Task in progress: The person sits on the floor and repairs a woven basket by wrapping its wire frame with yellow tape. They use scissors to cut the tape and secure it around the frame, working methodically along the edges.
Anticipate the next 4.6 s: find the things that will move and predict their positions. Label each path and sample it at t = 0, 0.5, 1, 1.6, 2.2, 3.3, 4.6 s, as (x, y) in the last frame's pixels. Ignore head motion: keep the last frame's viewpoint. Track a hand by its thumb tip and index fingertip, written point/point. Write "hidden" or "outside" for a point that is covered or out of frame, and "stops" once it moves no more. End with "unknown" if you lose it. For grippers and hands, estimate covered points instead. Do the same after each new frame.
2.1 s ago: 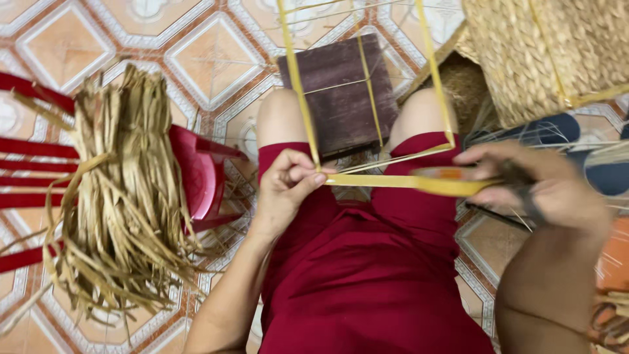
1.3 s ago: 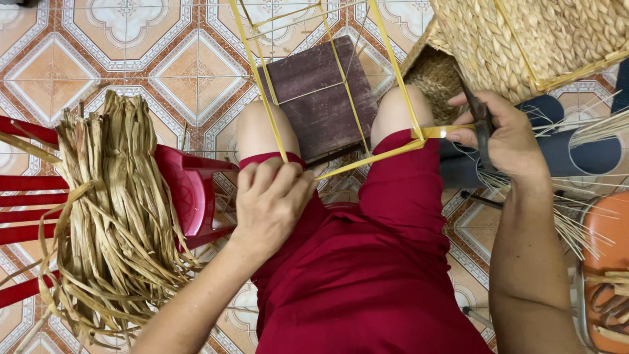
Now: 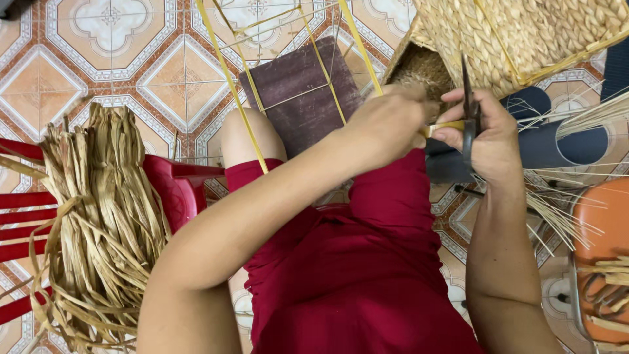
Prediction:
wire basket frame with yellow tape: (300, 84) (297, 76) (298, 77) (304, 83) (307, 94) (337, 110) (347, 86)
roll of yellow tape: (444, 128) (442, 128) (447, 126) (413, 17) (144, 109) (365, 231) (352, 166)
large black scissors: (469, 113) (465, 198) (429, 192) (427, 162) (465, 48) (460, 195) (451, 167)
left hand: (421, 142)/(428, 112) (415, 148)/(423, 125) (417, 146)/(425, 127) (407, 55)/(403, 28) (169, 171)/(146, 142) (309, 259)/(329, 238) (278, 161)/(276, 157)
right hand: (433, 133)/(448, 100) (433, 210)/(448, 176) (410, 199)/(403, 188) (404, 147)/(414, 137) (423, 49)/(439, 31) (410, 226)/(400, 166) (396, 185)/(398, 139)

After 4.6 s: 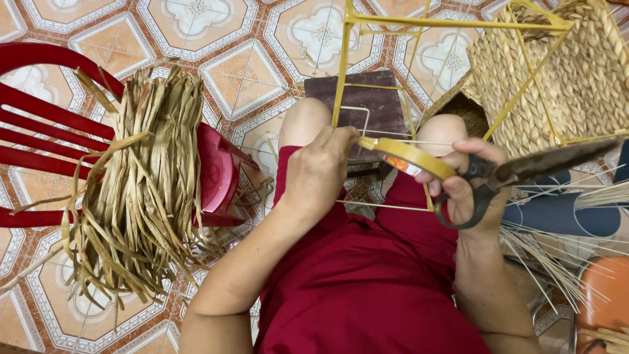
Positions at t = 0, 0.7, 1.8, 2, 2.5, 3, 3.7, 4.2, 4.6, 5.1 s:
wire basket frame with yellow tape: (423, 98) (420, 101) (413, 96) (409, 98) (413, 96) (412, 92) (396, 90) (396, 90) (416, 107) (414, 89)
roll of yellow tape: (415, 160) (544, 183) (501, 144) (502, 148) (506, 155) (529, 158) (518, 167) (547, 162) (603, 7) (245, 94)
large black scissors: (506, 177) (590, 183) (559, 155) (564, 159) (565, 163) (582, 171) (474, 229) (475, 205) (521, 173) (564, 99)
left hand: (351, 141)/(352, 136) (368, 138)/(374, 122) (372, 142)/(375, 139) (368, 157)/(396, 119) (460, 152)/(456, 144) (529, 154)/(522, 146) (509, 150)/(521, 138) (517, 149)/(531, 137) (547, 43)/(543, 27) (253, 146)/(244, 125)
right hand: (452, 183)/(462, 147) (530, 201)/(535, 154) (515, 152)/(536, 133) (520, 154)/(543, 135) (517, 161)/(541, 141) (535, 164)/(560, 145) (448, 246)/(450, 230) (460, 200)/(445, 203) (480, 157)/(499, 149) (514, 101)/(528, 72)

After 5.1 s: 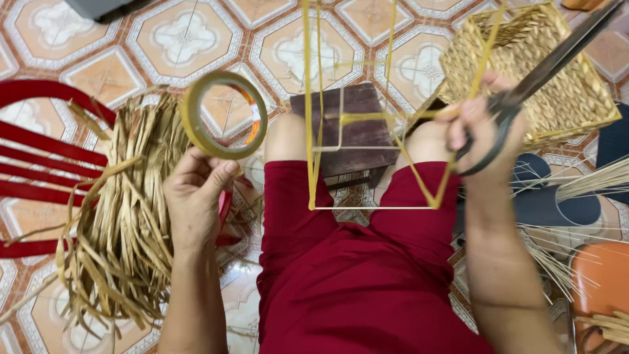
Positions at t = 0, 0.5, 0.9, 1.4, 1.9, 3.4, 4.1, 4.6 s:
wire basket frame with yellow tape: (383, 98) (397, 81) (398, 93) (398, 93) (392, 94) (394, 92) (391, 91) (402, 91)
roll of yellow tape: (224, 115) (259, 160) (295, 218) (369, 241) (376, 206) (516, 179) (479, 169) (481, 172)
large black scissors: (516, 96) (526, 46) (518, 224) (447, 203) (467, 221) (576, 204) (547, 181) (549, 182)
left hand: (235, 163)/(225, 144) (249, 209)/(247, 185) (291, 278)/(299, 255) (323, 270)/(336, 246) (308, 177)/(301, 166) (316, 175)/(314, 150) (353, 179)/(367, 149) (425, 192)/(443, 157)
right hand: (473, 102)/(482, 75) (503, 27)/(500, 8) (467, 237)/(455, 187) (408, 237)/(399, 194) (422, 237)/(414, 199) (519, 203)/(543, 169) (496, 185)/(516, 160) (500, 185)/(516, 158)

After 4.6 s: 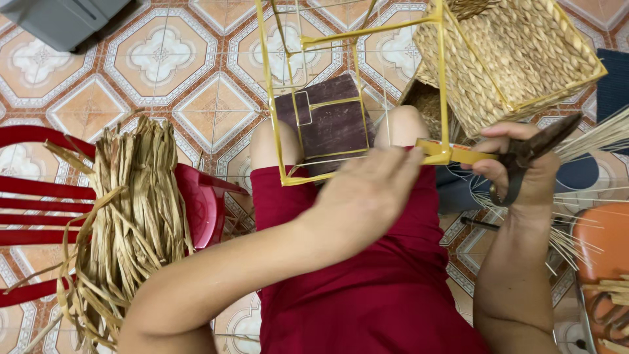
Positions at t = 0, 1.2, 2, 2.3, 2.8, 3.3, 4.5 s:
wire basket frame with yellow tape: (354, 87) (332, 72) (335, 77) (338, 76) (342, 82) (345, 89) (333, 85)
roll of yellow tape: (457, 153) (485, 154) (501, 167) (573, 91) (252, 22) (220, 131) (297, 158)
large black scissors: (526, 154) (508, 206) (447, 211) (461, 184) (472, 172) (468, 107) (416, 123)
left hand: (395, 186)/(408, 148) (460, 153)/(473, 137) (458, 156)/(476, 136) (518, 107)/(538, 89) (262, 90)/(247, 71) (239, 167)/(230, 162) (268, 206)/(270, 183)
right hand: (476, 164)/(490, 134) (465, 233)/(477, 201) (427, 233)/(419, 212) (433, 191)/(434, 184) (432, 154)/(445, 144) (434, 107)/(443, 92) (393, 144)/(382, 103)

